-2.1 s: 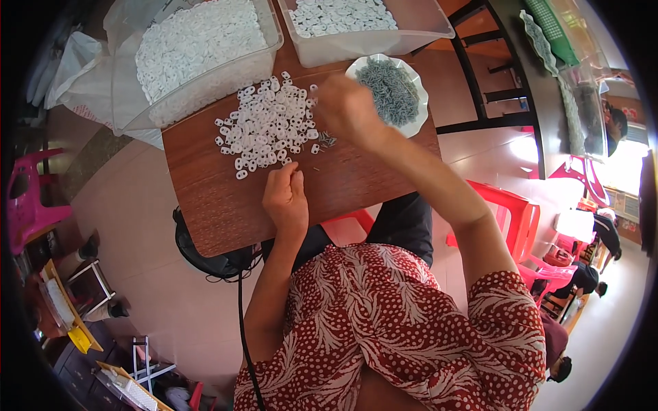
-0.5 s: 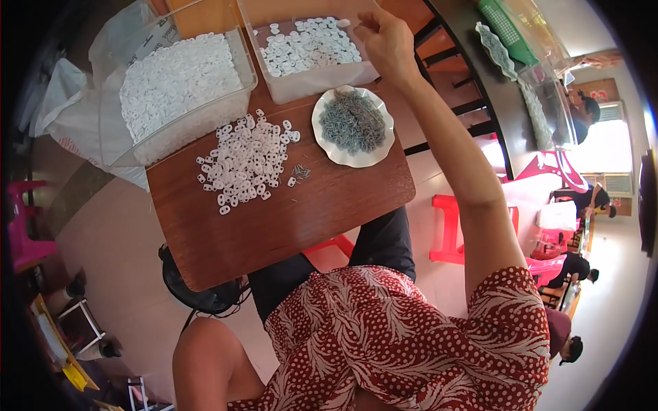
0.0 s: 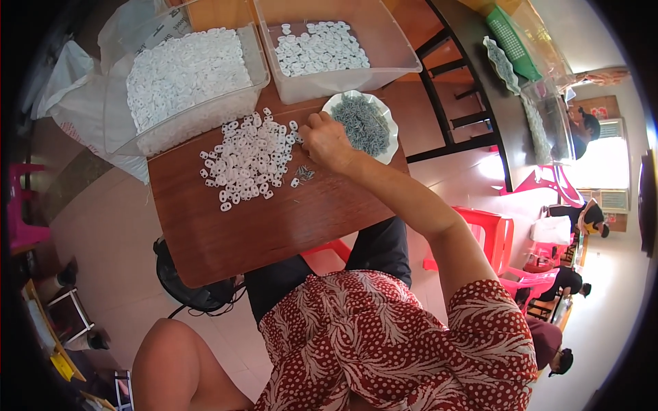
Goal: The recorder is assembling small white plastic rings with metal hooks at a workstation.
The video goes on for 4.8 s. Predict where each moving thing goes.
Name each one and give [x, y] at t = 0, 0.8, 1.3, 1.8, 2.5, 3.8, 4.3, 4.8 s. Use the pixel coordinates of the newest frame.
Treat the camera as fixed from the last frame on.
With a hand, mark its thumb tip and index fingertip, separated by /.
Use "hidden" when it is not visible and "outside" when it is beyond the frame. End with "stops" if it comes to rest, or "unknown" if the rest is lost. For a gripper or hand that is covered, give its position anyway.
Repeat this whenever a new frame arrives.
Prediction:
white oval plastic ring: hidden hidden [289, 176] [288, 192] [287, 211] [274, 233] [276, 233] [299, 244]
white oval plastic ring: hidden [287, 164] [294, 176] [300, 175] [310, 180] stops
small metal hook: [295, 201] [295, 201] [295, 201] [295, 201] [295, 201] [296, 200] [300, 210] [306, 247]
right hand: [307, 142]/[310, 139] [292, 165]/[292, 169] [298, 178]/[296, 182] [302, 173]/[303, 174] [312, 195]/[313, 190] [300, 201]/[301, 196] [303, 211]/[305, 207] [314, 247]/[310, 240]

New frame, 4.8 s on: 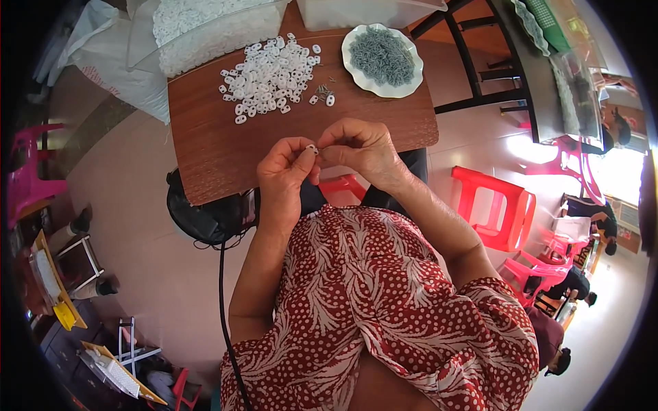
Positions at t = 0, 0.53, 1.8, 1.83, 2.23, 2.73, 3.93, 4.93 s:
white oval plastic ring: [311, 149] [313, 152] [299, 143] [299, 143] [293, 144] [293, 144] [316, 134] [318, 137]
white oval plastic ring: [330, 100] [330, 100] [330, 100] [330, 100] [321, 99] hidden [330, 125] [322, 134]
small metal hook: [318, 150] [317, 152] [304, 141] [304, 141] [298, 141] [297, 141] [319, 135] hidden
left hand: [311, 148]/[314, 147] [313, 152]/[315, 152] [297, 142]/[299, 142] [297, 141]/[298, 142] [292, 142]/[294, 142] [291, 142]/[292, 142] [315, 131]/[316, 131] [316, 135]/[317, 136]
right hand: [327, 154]/[323, 145] [324, 155]/[324, 146] [335, 106]/[344, 103] [335, 104]/[345, 101] [329, 104]/[336, 97] [325, 112]/[325, 104] [334, 128]/[330, 119] [328, 138]/[323, 131]

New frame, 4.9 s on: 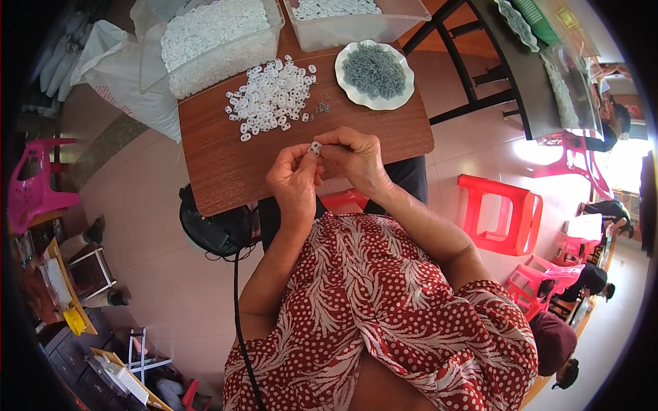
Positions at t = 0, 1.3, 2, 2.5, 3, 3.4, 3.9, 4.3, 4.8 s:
left hand: [311, 149]/[313, 149] [306, 151]/[307, 139] [309, 155]/[306, 138] [308, 157]/[306, 144] [305, 157]/[304, 145] [303, 160]/[302, 145] [303, 161]/[303, 147] [305, 154]/[308, 143] [293, 148]/[292, 138]
right hand: [323, 151]/[318, 144] [321, 157]/[316, 139] [319, 160]/[318, 144] [320, 161]/[317, 147] [320, 161]/[315, 144] [317, 163]/[313, 144] [317, 161]/[315, 144] [321, 157]/[317, 144] [356, 46]/[359, 37]

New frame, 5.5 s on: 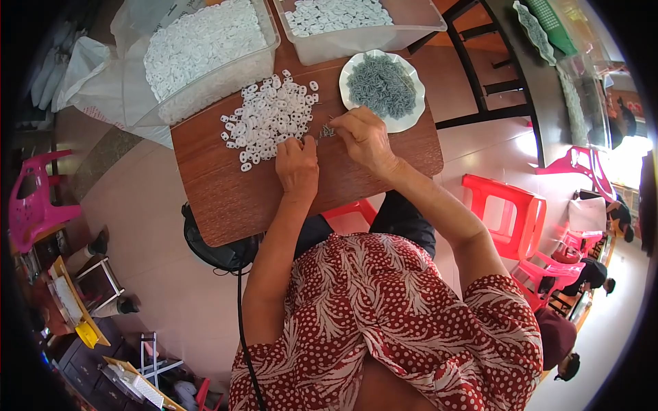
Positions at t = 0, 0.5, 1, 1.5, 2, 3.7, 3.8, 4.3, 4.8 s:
white oval plastic ring: hidden hidden [286, 177] [310, 192] [332, 210] [316, 195] [314, 195] [287, 186] [290, 182]
white oval plastic ring: [314, 85] [314, 85] [314, 85] [314, 85] [314, 85] [314, 85] [314, 85] [312, 97] [310, 111]
small metal hook: hidden hidden hidden [317, 174] [331, 196] [318, 189] [317, 189] [293, 181] [297, 177]
left hand: [306, 150]/[309, 146] [295, 168]/[294, 169] [291, 174]/[288, 174] [305, 183]/[304, 178] [327, 198]/[328, 192] [314, 190]/[316, 183] [312, 189]/[314, 182] [288, 183]/[291, 175] [293, 177]/[295, 169]
right hand: [340, 128]/[337, 124] [313, 142]/[314, 139] [307, 145]/[306, 138] [327, 176]/[323, 170] [341, 197]/[338, 189] [329, 185]/[327, 179] [329, 181]/[327, 175] [318, 86]/[317, 81] [316, 107]/[315, 103]

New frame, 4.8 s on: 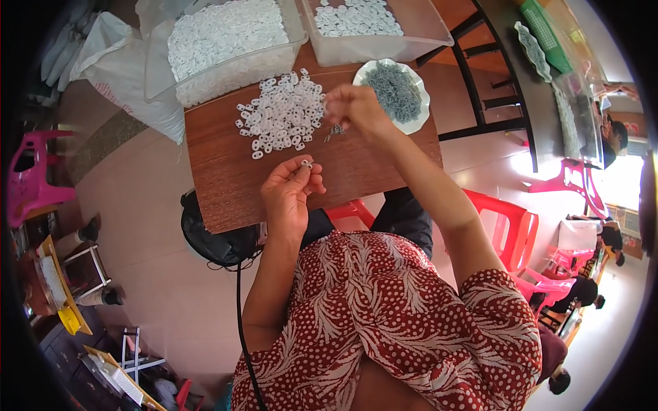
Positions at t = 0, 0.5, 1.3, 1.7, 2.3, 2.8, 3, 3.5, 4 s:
white oval plastic ring: [306, 164] [336, 169] [332, 172] [336, 172] [336, 175] stops
white oval plastic ring: [326, 106] [353, 163] [340, 169] [341, 170] [342, 176] stops
small metal hook: [309, 164] [340, 169] hidden hidden hidden hidden hidden hidden hidden
left hand: [306, 164]/[309, 157] [335, 167]/[335, 162] [331, 172]/[333, 167] [335, 173]/[335, 166] [332, 177]/[334, 164] [332, 181]/[335, 166] stops
right hand: [331, 104]/[330, 100] [355, 157]/[349, 154] [344, 167]/[340, 161] [347, 170]/[345, 163] [344, 185]/[341, 166] [350, 182]/[347, 167] [352, 179]/[348, 167] [347, 178]/[344, 171] [343, 188]/[345, 171]

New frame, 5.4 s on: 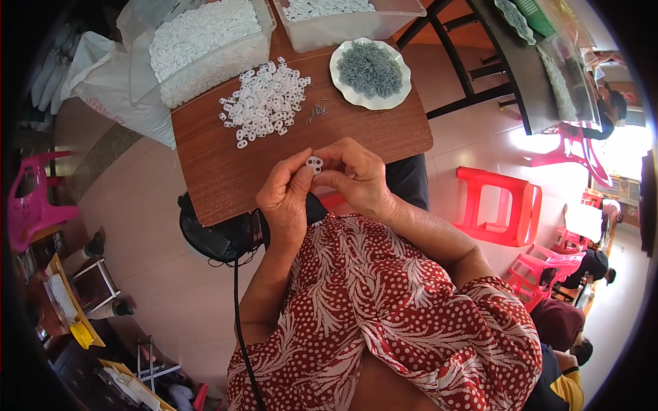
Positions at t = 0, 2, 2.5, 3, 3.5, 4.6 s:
white oval plastic ring: [313, 164] [316, 145] hidden hidden hidden hidden
white oval plastic ring: [315, 163] [316, 145] hidden hidden hidden hidden
left hand: [309, 167]/[307, 152] [300, 157]/[297, 146] [283, 147]/[288, 136] [290, 142]/[290, 138] [290, 156]/[286, 153] [299, 146]/[298, 143]
right hand: [319, 178]/[318, 158] [319, 150]/[323, 142] outside [334, 81]/[332, 76] [321, 90]/[318, 86] [309, 140]/[308, 134]

